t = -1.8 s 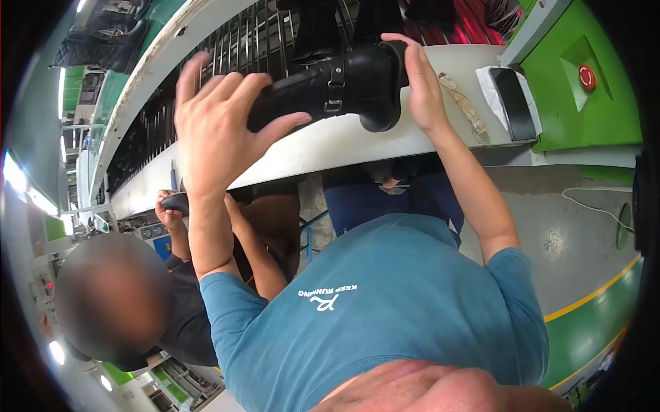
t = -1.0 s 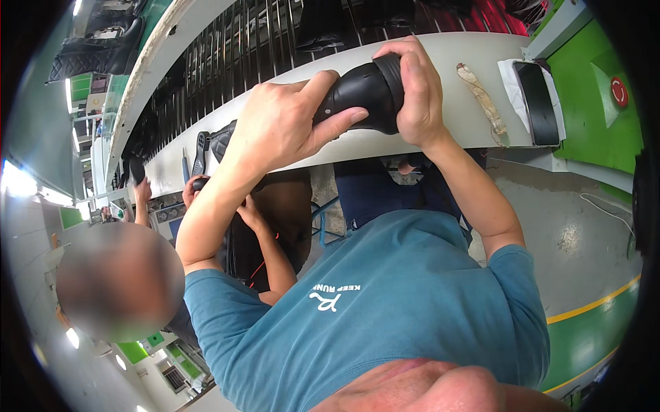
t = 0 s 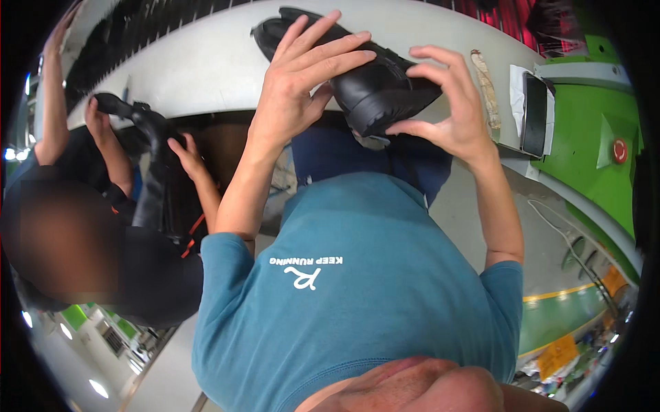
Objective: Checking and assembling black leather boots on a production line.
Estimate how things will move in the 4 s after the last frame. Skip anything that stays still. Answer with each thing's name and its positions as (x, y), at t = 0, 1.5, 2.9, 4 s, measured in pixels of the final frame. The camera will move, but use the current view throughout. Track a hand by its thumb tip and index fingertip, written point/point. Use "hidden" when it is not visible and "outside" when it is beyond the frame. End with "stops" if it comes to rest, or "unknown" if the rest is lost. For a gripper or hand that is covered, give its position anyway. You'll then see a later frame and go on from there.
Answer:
black leather boot with buckles: (356, 70) (362, 88) (347, 81) (343, 81)
left hand: (327, 75)/(365, 54) (365, 142)/(357, 89) (347, 118)/(325, 76) (338, 127)/(325, 93)
right hand: (388, 124)/(404, 66) (417, 130)/(408, 53) (369, 116)/(360, 97) (352, 119)/(333, 95)

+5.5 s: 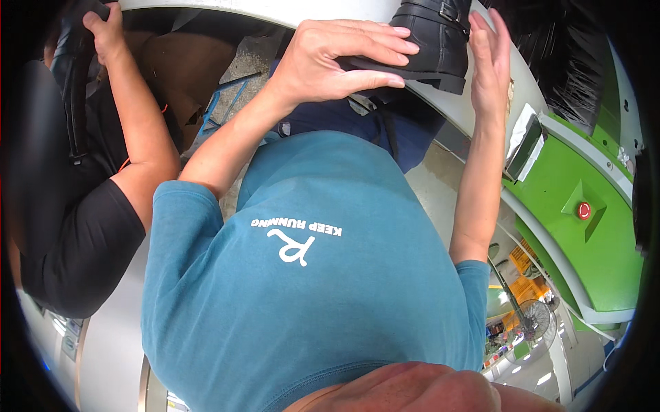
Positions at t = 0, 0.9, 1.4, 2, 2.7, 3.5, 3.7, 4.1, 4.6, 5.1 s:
black leather boot with buckles: (431, 36) (480, 34) (494, 57) outside hidden hidden hidden hidden hidden hidden
left hand: (388, 81)/(400, 60) (407, 64)/(419, 32) outside/(416, 15) (424, 83)/outside unknown
right hand: (481, 29)/(487, 16) (480, 46)/(493, 30) (498, 61)/(486, 32) (511, 106)/(469, 20) (412, 49)/(428, 32) (415, 117)/(417, 109) (421, 167)/(415, 166) (375, 178)/(370, 180) stops

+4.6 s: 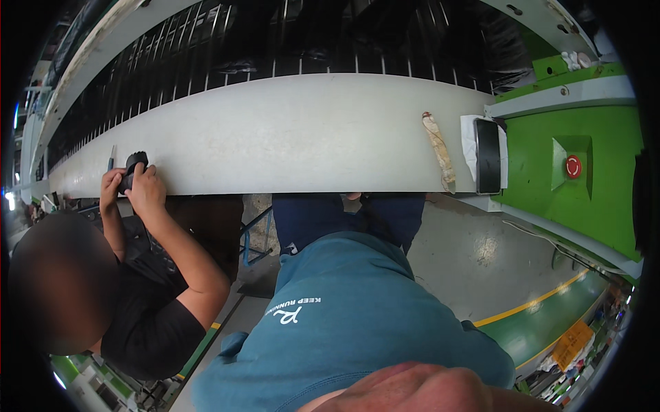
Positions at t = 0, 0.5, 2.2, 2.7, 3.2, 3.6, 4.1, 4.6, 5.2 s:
black leather boot with buckles: (382, 31) (382, 31) (382, 31) (319, 10) (341, 95) (355, 137) (357, 153) (348, 139) (343, 145)
black rubber sole: hidden hidden hidden (279, 140) (264, 121) stops
left hand: (271, 228)/(270, 232) (270, 242)/(269, 246) unknown
right hand: (404, 249)/(401, 252) (403, 249)/(401, 253) (367, 129)/(366, 117) (309, 40)/(311, 29) (369, 93)/(372, 75) (476, 150)/(496, 136) (467, 154)/(497, 141) (464, 156)/(501, 147) (466, 156)/(500, 149)

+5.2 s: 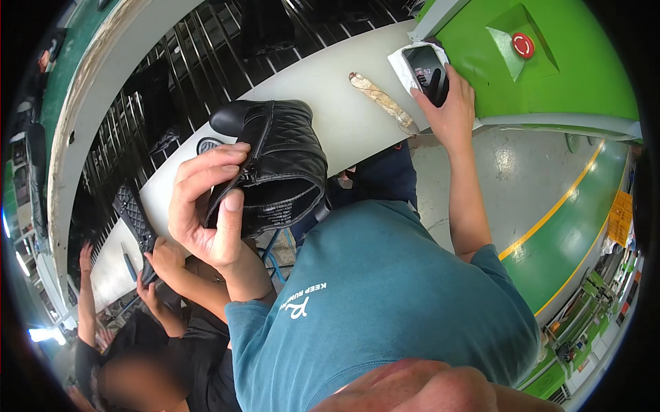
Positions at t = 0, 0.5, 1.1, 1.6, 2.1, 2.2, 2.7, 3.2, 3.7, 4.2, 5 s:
black leather boot with buckles: (276, 154) (244, 237) (256, 250) (250, 223) (268, 234) (255, 232) (261, 193) (225, 197) (379, 173) (363, 169) (328, 187)
black rubber sole: (209, 147) (209, 147) (209, 147) (209, 147) (209, 147) (209, 147) (209, 147) (209, 147) (209, 147) (247, 153) (253, 104)
black smartphone: (427, 75) (424, 92) (424, 76) (337, 45) (388, 59) (396, 62) (431, 76) stops
left hand: (241, 192)/(230, 170) (256, 237)/(245, 223) (287, 263)/(275, 258) (293, 237)/(284, 231) (284, 226)/(274, 226) (271, 218)/(258, 218) (287, 161)/(261, 133) (290, 215)/(259, 188) (282, 181)/(254, 158) (205, 122)/(202, 118) (291, 118)/(259, 80)
right hand: (416, 91)/(447, 66) (331, 119)/(306, 86) (421, 97)/(443, 55) (368, 66)/(348, 31) (269, 72)/(245, 53) (231, 80)/(226, 73) (288, 168)/(290, 133) (292, 122)/(302, 124) (315, 106)/(299, 111) (315, 98)/(289, 124) (316, 138)/(299, 143)

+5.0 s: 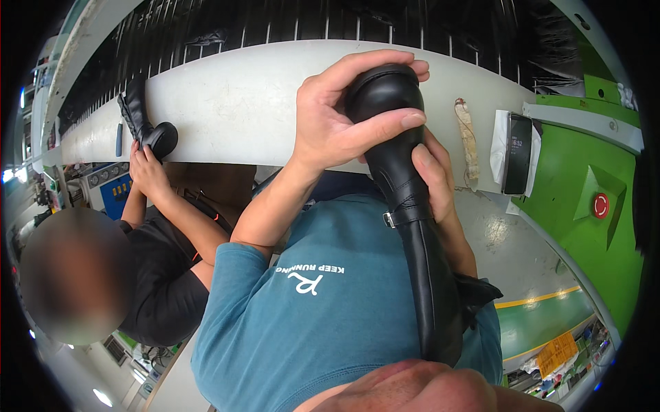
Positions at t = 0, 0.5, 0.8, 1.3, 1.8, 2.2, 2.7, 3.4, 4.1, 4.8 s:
black leather boot with buckles: (410, 211) (412, 207) (411, 227) (426, 227) (425, 238) (455, 171) (371, 115) (369, 118) (381, 79) (364, 142)
black rubber sole: (384, 70) (385, 71) (384, 87) (389, 108) (403, 142) (395, 121) (362, 173) (364, 174) (409, 175) (431, 148)
left hand: (411, 115)/(409, 54) (409, 109)/(404, 61) (411, 130)/(408, 78) (393, 174)/(378, 104) (370, 208)/(380, 134) (354, 197)/(347, 116) (356, 183)/(343, 144) (352, 185)/(343, 152) (358, 200)/(345, 161) (378, 178)/(371, 110)
right hand: (415, 146)/(385, 131) (416, 145)/(390, 129) (414, 163)/(391, 136) (421, 169)/(449, 145) (441, 180)/(450, 168) (434, 153)/(436, 107) (380, 183)/(370, 150) (367, 174)/(381, 158) (425, 135)/(438, 83) (459, 134)/(437, 112)

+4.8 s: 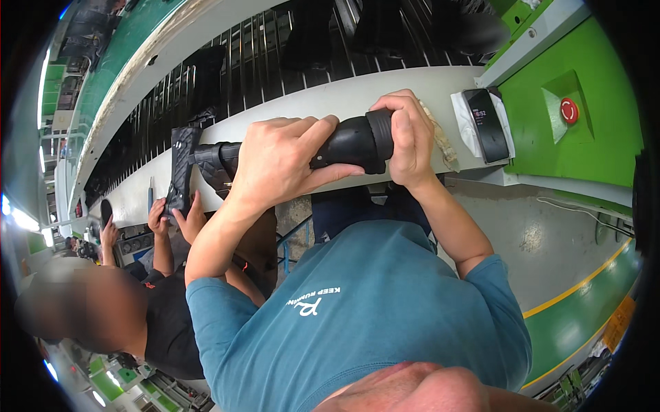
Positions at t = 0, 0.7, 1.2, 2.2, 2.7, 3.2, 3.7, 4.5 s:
black leather boot with buckles: (330, 146) (336, 150) (325, 149) (328, 140) (330, 138) (135, 169) (95, 32) (84, 21)
black rubber sole: (382, 134) (371, 171) (365, 191) (344, 187) (349, 200) (230, 121) (129, 43) (114, 28)
black leather boot with buckles: hidden hidden hidden hidden hidden (363, 22) (363, 22) (348, 73)
left hand: (353, 174)/(329, 123) (335, 171)/(337, 130) (351, 197)/(321, 160) (327, 195)/(302, 175) (327, 199)/(304, 180) (172, 163)/(141, 155) (103, 45)/(82, 58) outside
right hand: (395, 113)/(380, 108) (354, 186)/(363, 131) (374, 177)/(367, 162) (355, 181)/(343, 152) (340, 151)/(347, 114) (292, 187)/(259, 128) (362, 69)/(362, 33) (356, 37)/(379, 55)

